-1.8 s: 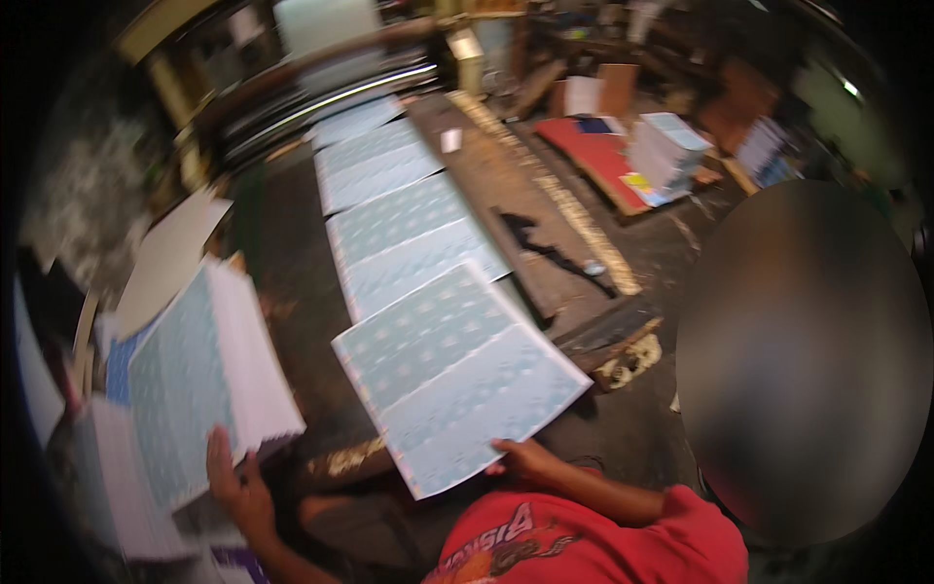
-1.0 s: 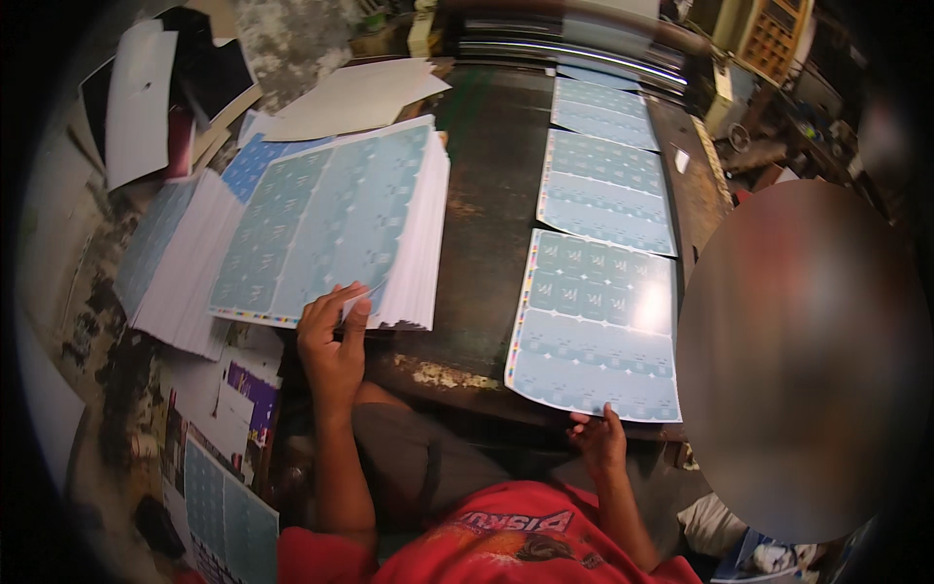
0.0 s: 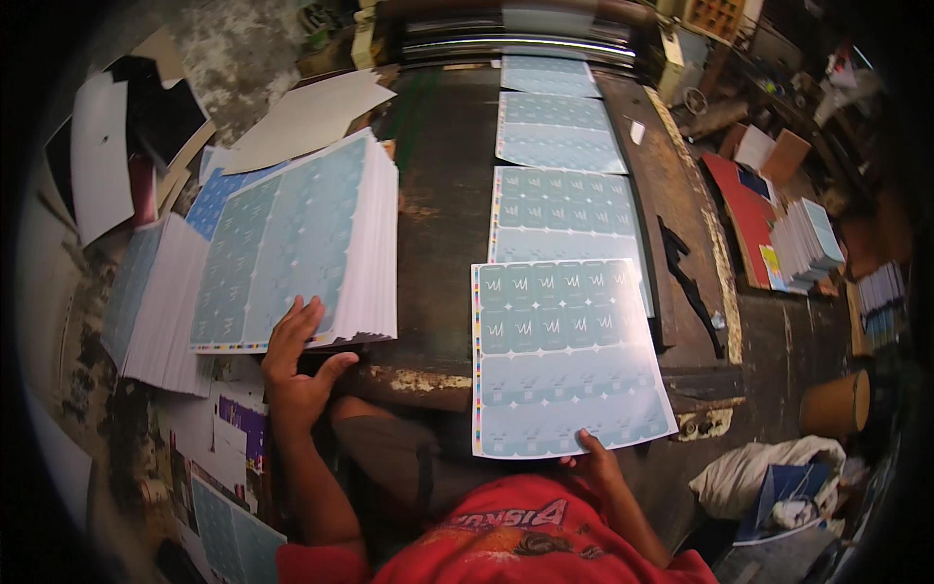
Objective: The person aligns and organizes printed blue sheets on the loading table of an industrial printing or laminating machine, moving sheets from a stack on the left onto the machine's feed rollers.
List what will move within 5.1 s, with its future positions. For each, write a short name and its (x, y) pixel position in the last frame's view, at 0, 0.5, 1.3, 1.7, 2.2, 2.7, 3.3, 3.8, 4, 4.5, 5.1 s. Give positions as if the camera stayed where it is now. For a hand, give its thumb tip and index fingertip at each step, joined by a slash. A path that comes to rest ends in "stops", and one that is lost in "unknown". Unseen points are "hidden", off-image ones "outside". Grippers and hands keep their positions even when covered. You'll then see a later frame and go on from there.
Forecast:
blue printed sheet: (566, 358) (581, 374) (582, 304) (527, 127) stops
blue printed sheet: (277, 248) (295, 246) (288, 245) (378, 239) (554, 353) (577, 380) (562, 323) (450, 244) (450, 244) (450, 244) (561, 203)
blue printed sheet: hidden hidden hidden hidden (294, 247) (294, 247) (273, 256) (237, 250) (268, 239) (274, 270) (266, 254)
left hand: (354, 355)/(322, 309) (316, 325)/(314, 309) (301, 314)/(308, 310) (350, 363)/(355, 358) (419, 410)/(399, 368) (339, 344)/(318, 307) (338, 329)/(318, 309) (279, 321)/(288, 314) (295, 307)/(303, 304) (328, 321)/(325, 322) (275, 335)/(297, 335)
right hand: (581, 434)/(569, 438) (581, 458)/(560, 462) (614, 404)/(613, 392) (612, 393)/(600, 376) (583, 417)/(574, 413) (588, 455)/(569, 461) (614, 416)/(599, 413) (429, 196)/(416, 187) (336, 119)/(330, 129) (331, 142)/(345, 134) (582, 259)/(579, 251)

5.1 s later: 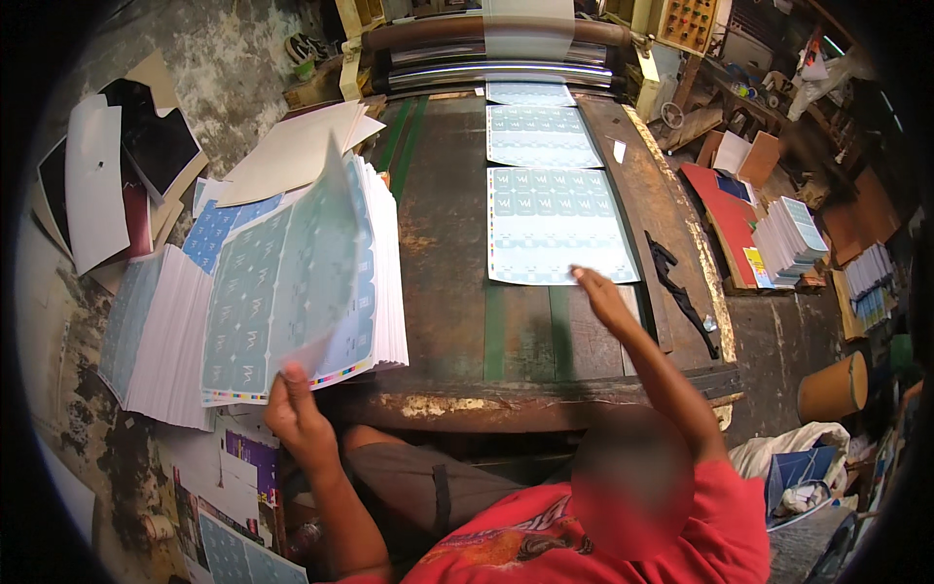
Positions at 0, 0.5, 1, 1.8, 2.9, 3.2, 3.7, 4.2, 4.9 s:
blue printed sheet: (558, 223) (536, 104) stops
blue printed sheet: (285, 285) (531, 295) (566, 293) (548, 162) stops
blue printed sheet: hidden (294, 284) (303, 284) (487, 285) (582, 323) (584, 303) (588, 275) (571, 241) (602, 121)
blue printed sheet: hidden hidden hidden (315, 310) (315, 310) (315, 310) (326, 292) (293, 282) (586, 350)
left hand: (292, 365)/(312, 365) (394, 378)/(360, 331) (342, 360)/(338, 343) (459, 410)/(469, 392) (489, 392)/(494, 382) (495, 374)/(501, 348) (381, 374)/(350, 334) (284, 374)/(307, 362) (376, 377)/(349, 346)
right hand: (577, 275)/(573, 267) (555, 368)/(543, 372) (574, 350)/(552, 362) (476, 483)/(481, 486) (480, 481)/(480, 477) (481, 485)/(480, 479) (477, 499)/(471, 500) (549, 280)/(555, 267) (565, 427)/(552, 434)

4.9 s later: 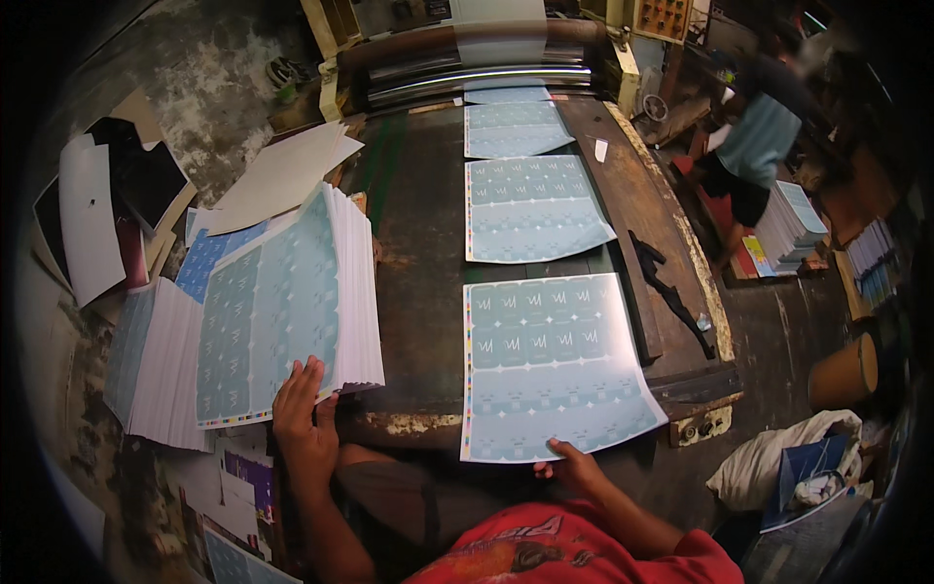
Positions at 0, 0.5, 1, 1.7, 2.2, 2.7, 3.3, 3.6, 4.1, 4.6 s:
blue printed sheet: (552, 365) (552, 309) (512, 117) stops
blue printed sheet: (267, 314) (270, 318) (256, 306) (545, 370) (559, 363) (553, 313) (553, 212) stops
blue printed sheet: hidden hidden hidden (267, 316) (267, 316) (271, 317) (399, 304) (534, 355) (555, 379) (573, 333)
blue printed sheet: hidden hidden hidden hidden hidden hidden (269, 319) (269, 319) (269, 319) (297, 300)
left hand: (343, 397)/(318, 367) (301, 376)/(310, 366) (284, 386)/(292, 372) (367, 412)/(338, 369) (331, 388)/(322, 371) (317, 377)/(319, 370) (406, 457)/(406, 441) (379, 417)/(358, 381) (324, 392)/(317, 373) (306, 379)/(310, 368)
right hand: (553, 439)/(541, 446) (565, 371)/(548, 381) (560, 345)/(555, 346) (558, 443)/(547, 446) (563, 436)/(546, 442) (564, 386)/(552, 389) (559, 394)/(537, 379) (557, 422)/(546, 417) (562, 459)/(545, 463) (555, 403)/(542, 403)

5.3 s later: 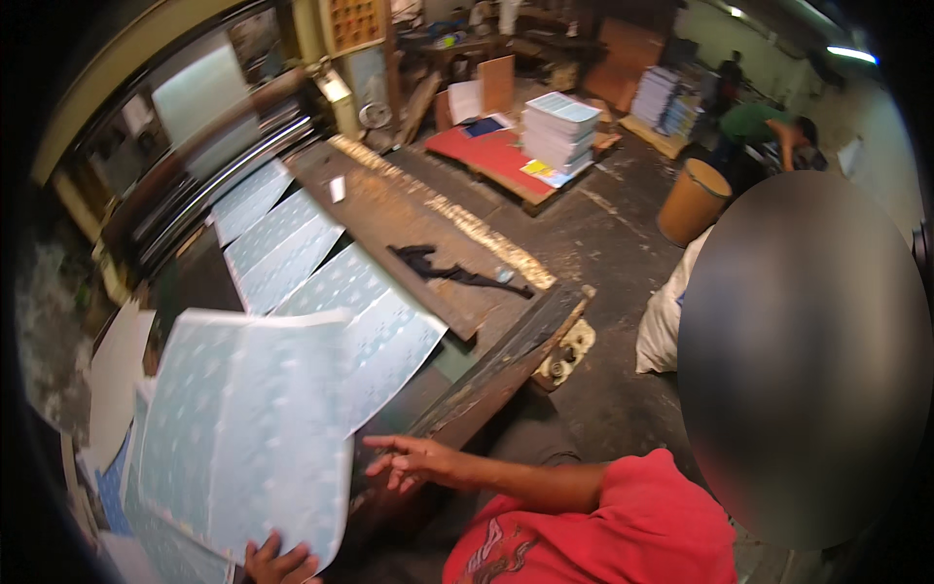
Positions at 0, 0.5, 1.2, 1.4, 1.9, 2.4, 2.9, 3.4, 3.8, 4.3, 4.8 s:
blue printed sheet: (248, 431) (390, 410) (386, 398) (380, 381) (252, 233) stops
blue printed sheet: hidden (171, 508) (171, 508) (171, 508) (171, 508) (168, 506) (258, 434) (398, 405) (370, 371) (310, 290) (310, 290)
blue printed sheet: hidden hidden hidden hidden hidden hidden (150, 527) (150, 527) (157, 501) (158, 471) (347, 421)
left hand: (312, 578)/(311, 562) (687, 576)/(701, 538) (758, 530)/(759, 497) (736, 536)/(740, 515) (295, 536)/(220, 494) (200, 553)/(202, 540) (346, 570)/(327, 549) (239, 538)/(222, 529) (218, 545)/(220, 533) (203, 558)/(205, 546) (312, 545)/(299, 528)
right hand: (396, 455)/(372, 449) (453, 458)/(451, 467) (456, 449)/(449, 467) (442, 431)/(433, 449) (412, 419)/(404, 412) (582, 545)/outside (380, 455)/(353, 446) (451, 460)/(447, 470) (414, 415)/(405, 432) (390, 422)/(386, 409) (396, 455)/(384, 454)

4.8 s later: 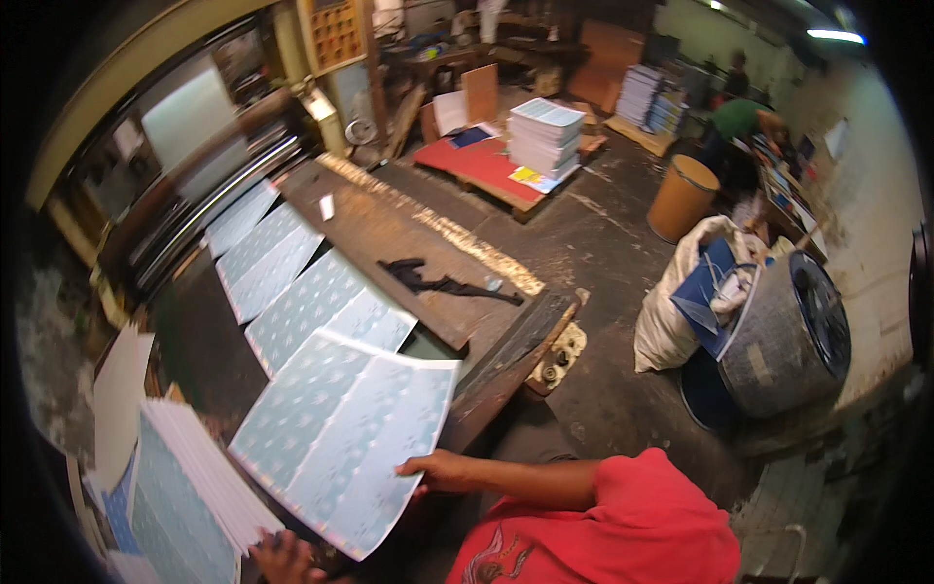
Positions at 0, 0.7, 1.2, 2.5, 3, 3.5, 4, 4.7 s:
blue printed sheet: (347, 438) (392, 427) (375, 391) (227, 287) stops
blue printed sheet: (175, 511) (180, 535) (185, 505) (308, 482) (410, 443) (384, 399) (262, 269) (262, 269)
blue printed sheet: hidden hidden hidden (225, 575) (225, 575) (223, 571) (215, 583) (402, 451)
left hand: (317, 561)/(304, 546) (227, 560)/(222, 546) (226, 564)/(223, 558) (408, 583)/(389, 567) (301, 573)/(276, 567) (277, 581)/(276, 570) outside (304, 570)/(275, 563)
right hand: (398, 470)/(386, 470) (454, 469)/(448, 484) (416, 445)/(409, 453) (411, 483)/(391, 476) (468, 477)/(467, 485) (431, 432)/(425, 446) (419, 428)/(416, 421) (471, 473)/(469, 479)

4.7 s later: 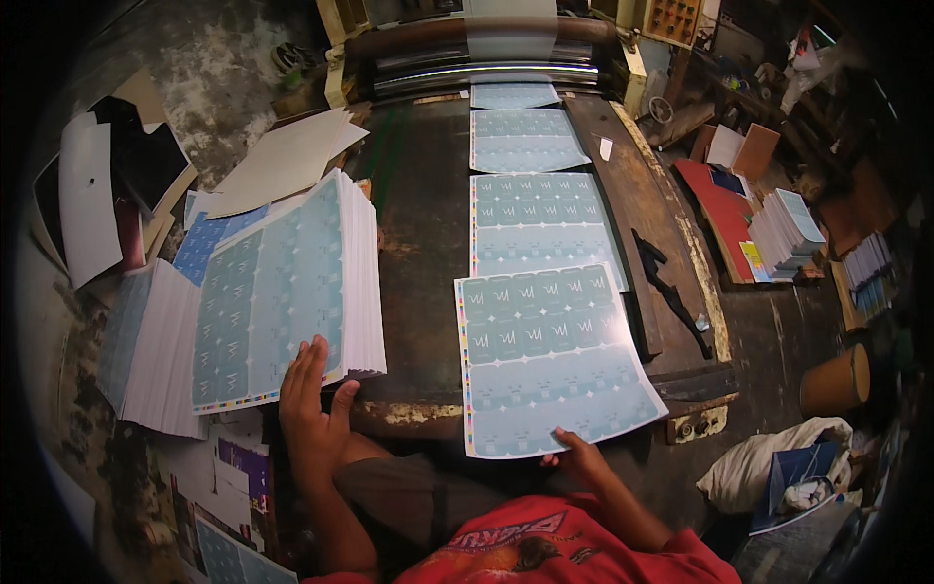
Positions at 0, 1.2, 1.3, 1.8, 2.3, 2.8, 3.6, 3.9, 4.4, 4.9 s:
blue printed sheet: (552, 358) (546, 162) stops
blue printed sheet: (269, 299) (266, 306) (294, 298) (540, 345) (559, 382) (564, 339) (644, 315) stops
blue printed sheet: hidden hidden hidden (267, 303) (267, 303) (267, 303) (295, 278) (257, 298) (508, 350) (554, 366)
left hand: (351, 378)/(326, 348) (301, 371)/(309, 359) (357, 392)/(355, 377) outside/(581, 573) outside (370, 444)/(360, 408) (316, 386)/(310, 382) (271, 396)/(277, 390) (464, 497)/(461, 464) (349, 395)/(328, 371)
right hand: (557, 431)/(546, 435) (563, 380)/(551, 375) (563, 379)/(551, 374) (556, 412)/(546, 408) (563, 462)/(546, 467) (560, 420)/(544, 426) outside outside (550, 417)/(532, 416) (554, 433)/(536, 439)

